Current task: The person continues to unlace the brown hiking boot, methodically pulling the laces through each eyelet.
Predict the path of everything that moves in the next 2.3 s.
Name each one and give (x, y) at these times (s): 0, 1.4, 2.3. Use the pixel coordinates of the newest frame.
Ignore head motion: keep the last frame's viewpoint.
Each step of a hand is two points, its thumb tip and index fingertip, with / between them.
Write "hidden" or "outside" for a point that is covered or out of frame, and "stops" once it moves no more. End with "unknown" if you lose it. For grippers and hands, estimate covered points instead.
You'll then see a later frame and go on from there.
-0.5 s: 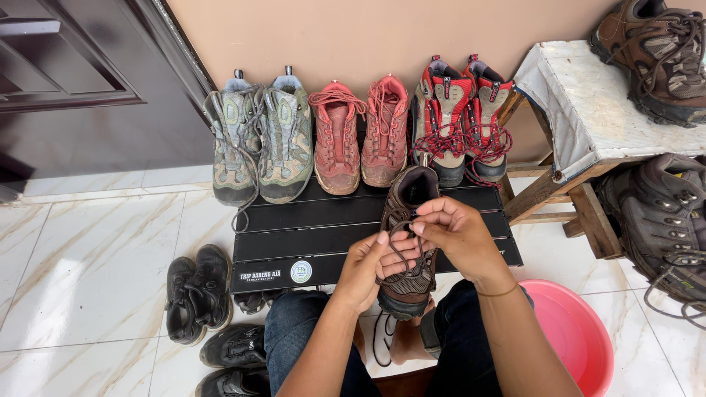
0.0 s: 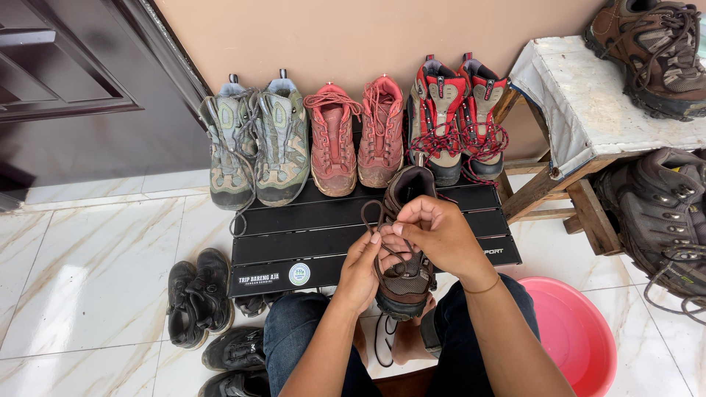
left hand: (378, 233)/(397, 229) (401, 237)/(414, 231) (377, 224)/(391, 223)
right hand: (396, 228)/(398, 220) (394, 211)/(393, 205) (405, 246)/(400, 218)

